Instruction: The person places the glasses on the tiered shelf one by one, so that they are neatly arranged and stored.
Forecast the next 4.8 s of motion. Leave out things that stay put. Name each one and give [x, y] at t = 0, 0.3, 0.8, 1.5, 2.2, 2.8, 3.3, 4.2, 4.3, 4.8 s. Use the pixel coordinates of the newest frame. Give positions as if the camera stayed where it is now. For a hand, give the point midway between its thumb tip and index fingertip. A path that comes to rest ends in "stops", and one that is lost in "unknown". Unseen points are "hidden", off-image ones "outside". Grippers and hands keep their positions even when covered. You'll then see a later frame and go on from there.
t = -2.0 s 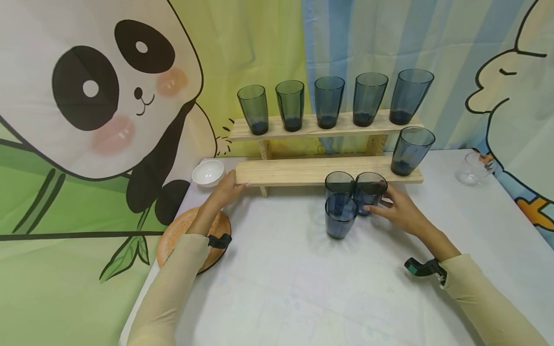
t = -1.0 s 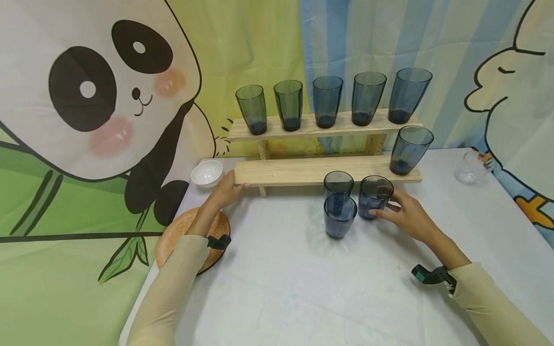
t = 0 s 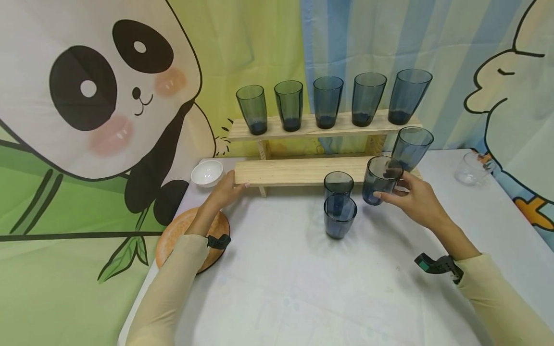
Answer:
dark blue drinking glass: [380, 180] [380, 172] [378, 159] [369, 151] stops
right hand: [380, 183] [380, 176] [378, 166] [367, 154] [366, 158] [376, 172] [354, 188] [345, 183] [343, 184] [341, 190]

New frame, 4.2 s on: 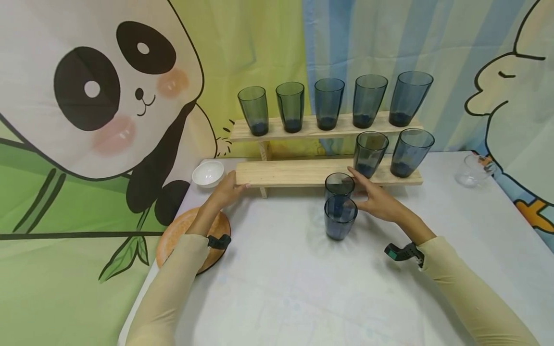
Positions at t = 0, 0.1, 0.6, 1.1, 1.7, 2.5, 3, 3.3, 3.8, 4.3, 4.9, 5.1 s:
dark blue drinking glass: [339, 190] [339, 190] [339, 192] [338, 192] [337, 191] [334, 171] [331, 158] stops
right hand: [346, 184] [344, 186] [341, 191] [339, 190] [340, 188] [337, 165] [334, 151] [331, 147] [330, 148] [330, 149] [340, 170] [344, 179]

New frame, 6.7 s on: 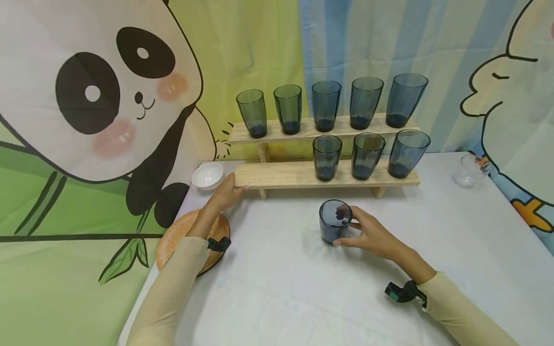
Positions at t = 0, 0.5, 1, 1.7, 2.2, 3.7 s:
dark blue drinking glass: [334, 221] [334, 222] [328, 225] [313, 219] [303, 194] [287, 159]
right hand: [335, 225] [334, 226] [328, 231] [312, 224] [302, 196] [288, 157]

